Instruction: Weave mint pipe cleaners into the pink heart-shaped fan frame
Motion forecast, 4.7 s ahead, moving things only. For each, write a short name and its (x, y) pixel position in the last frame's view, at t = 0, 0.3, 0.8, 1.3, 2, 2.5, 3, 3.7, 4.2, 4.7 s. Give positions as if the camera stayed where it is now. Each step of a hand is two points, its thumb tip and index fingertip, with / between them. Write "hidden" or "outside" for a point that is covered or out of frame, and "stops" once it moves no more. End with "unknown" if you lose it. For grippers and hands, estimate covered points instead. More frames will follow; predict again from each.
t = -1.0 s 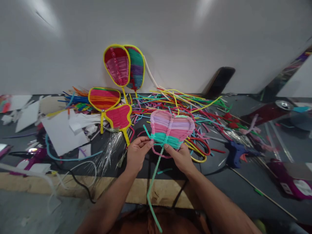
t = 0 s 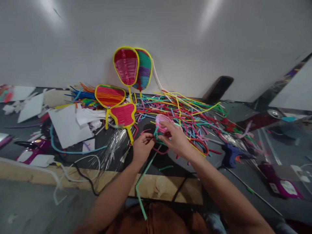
pink heart-shaped pipe cleaner fan: (165, 129) (166, 130) (166, 130) (164, 131) (175, 129) (173, 130) (173, 131) (169, 129) stops
left hand: (156, 139)/(154, 137) (155, 139)/(154, 136) (156, 138)/(153, 135) (153, 135)/(149, 131) (161, 136)/(159, 132) (159, 137)/(157, 132) (159, 138)/(157, 133) (161, 139)/(157, 131) (155, 136)/(154, 131) (156, 136)/(152, 129)
right hand: (161, 137)/(158, 126) (155, 131)/(154, 133) (163, 138)/(161, 139) (176, 135)/(176, 133) (175, 136)/(171, 134) (171, 139)/(167, 138) (168, 142)/(167, 137) (167, 142)/(165, 144) (169, 142)/(169, 144) (170, 140)/(168, 145)

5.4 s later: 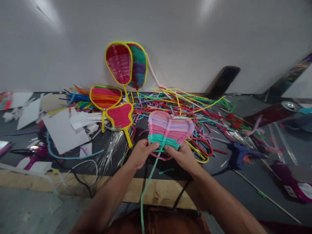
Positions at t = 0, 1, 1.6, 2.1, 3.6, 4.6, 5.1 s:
pink heart-shaped pipe cleaner fan: (168, 131) (165, 127) (165, 126) (164, 127) (161, 127) (171, 131) (163, 127)
left hand: (160, 144)/(162, 142) (158, 140)/(159, 139) (161, 144)/(161, 139) (158, 139)/(157, 139) (159, 141)/(156, 138) (163, 146)/(159, 142) (163, 146)/(162, 142)
right hand: (165, 146)/(165, 148) (166, 146)/(164, 144) (169, 144)/(163, 144) (168, 146)/(164, 146) (172, 139)/(169, 138) (163, 149)/(164, 152) (164, 148)/(164, 150)

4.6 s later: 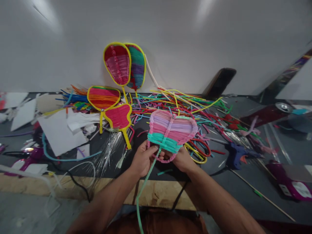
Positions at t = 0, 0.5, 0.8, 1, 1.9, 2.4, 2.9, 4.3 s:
pink heart-shaped pipe cleaner fan: (169, 132) (162, 128) (162, 128) (156, 126) (162, 127) (161, 126) (155, 126) (156, 124)
left hand: (162, 147)/(158, 143) (162, 147)/(161, 143) (161, 147)/(159, 142) (158, 143)/(153, 142) (161, 144)/(159, 141) (159, 141)/(159, 140) (156, 139)/(155, 139) (156, 139)/(155, 137)
right hand: (162, 149)/(163, 153) (163, 149)/(163, 151) (161, 151)/(159, 150) (171, 139)/(168, 139) (164, 144)/(163, 144) (164, 145)/(160, 143) (158, 151)/(156, 142) (162, 149)/(159, 140)

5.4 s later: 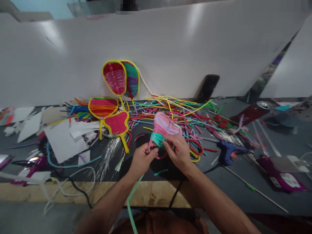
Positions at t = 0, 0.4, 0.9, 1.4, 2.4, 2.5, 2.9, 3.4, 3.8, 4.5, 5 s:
pink heart-shaped pipe cleaner fan: (164, 130) (161, 135) (161, 130) (158, 133) (156, 135) (156, 135) (156, 135) (156, 135) (155, 135) (155, 124) (161, 125)
left hand: (158, 149)/(159, 147) (156, 148)/(152, 141) (147, 145)/(148, 143) (142, 146)/(142, 151) (143, 141)/(141, 135) (143, 141)/(141, 136) (150, 150)/(144, 134) (151, 148)/(148, 139) (151, 146)/(145, 138) (151, 149)/(151, 141) (152, 153)/(156, 142)
right hand: (164, 143)/(161, 140) (167, 138)/(170, 129) (162, 142)/(160, 147) (159, 146)/(156, 152) (157, 147)/(155, 154) (157, 148)/(154, 155) (158, 146)/(156, 152) (158, 147)/(156, 154) (157, 147)/(155, 152) (170, 136)/(166, 138) (166, 139)/(164, 139)

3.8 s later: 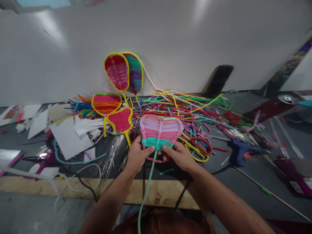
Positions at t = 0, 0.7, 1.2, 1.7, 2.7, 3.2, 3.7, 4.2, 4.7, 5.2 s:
pink heart-shaped pipe cleaner fan: (160, 133) (160, 121) (166, 123) (161, 128) (162, 130) (163, 131) (162, 133) (156, 131) stops
left hand: (156, 145)/(150, 136) (157, 148)/(156, 140) (158, 153)/(161, 141) (163, 147)/(161, 144) (164, 147)/(164, 144) (162, 145)/(162, 144) (162, 146)/(161, 143) (156, 142)/(155, 139) (158, 143)/(157, 139) (159, 144)/(155, 140)
right hand: (163, 146)/(161, 150) (177, 135)/(172, 136) (172, 138)/(170, 138) (166, 141)/(165, 143) (164, 145)/(165, 144) (164, 144)/(167, 148) (165, 144)/(168, 148) (169, 142)/(169, 139) (167, 144)/(165, 144) (163, 149)/(163, 150)

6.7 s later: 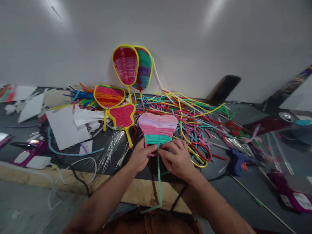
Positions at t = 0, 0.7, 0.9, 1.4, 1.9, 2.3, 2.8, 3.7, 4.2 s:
pink heart-shaped pipe cleaner fan: (158, 130) (160, 131) (158, 129) (146, 123) (143, 122) (144, 122) (145, 122) (148, 123) (159, 128)
scissors with red and yellow handles: (195, 150) (191, 147) (198, 150) (210, 159) (213, 159) (207, 163) (203, 162) (184, 156) (177, 154)
yellow pipe cleaner: hidden (185, 144) (190, 142) (198, 138) (231, 124) (220, 158) (226, 139) (217, 132) (173, 123)
left hand: (160, 146)/(157, 138) (152, 135)/(154, 139) (148, 134)/(150, 136) (139, 130)/(144, 131) (142, 133)/(144, 133) (152, 143)/(148, 132) (153, 142)/(149, 132) (153, 142)/(149, 134) (162, 154)/(161, 143)
right hand: (163, 154)/(157, 152) (197, 153)/(192, 142) (204, 154)/(197, 140) (206, 160)/(206, 151) (204, 162)/(207, 156) (201, 168)/(203, 157) (196, 165)/(195, 157) (183, 161)/(185, 148) (178, 158)/(179, 148)

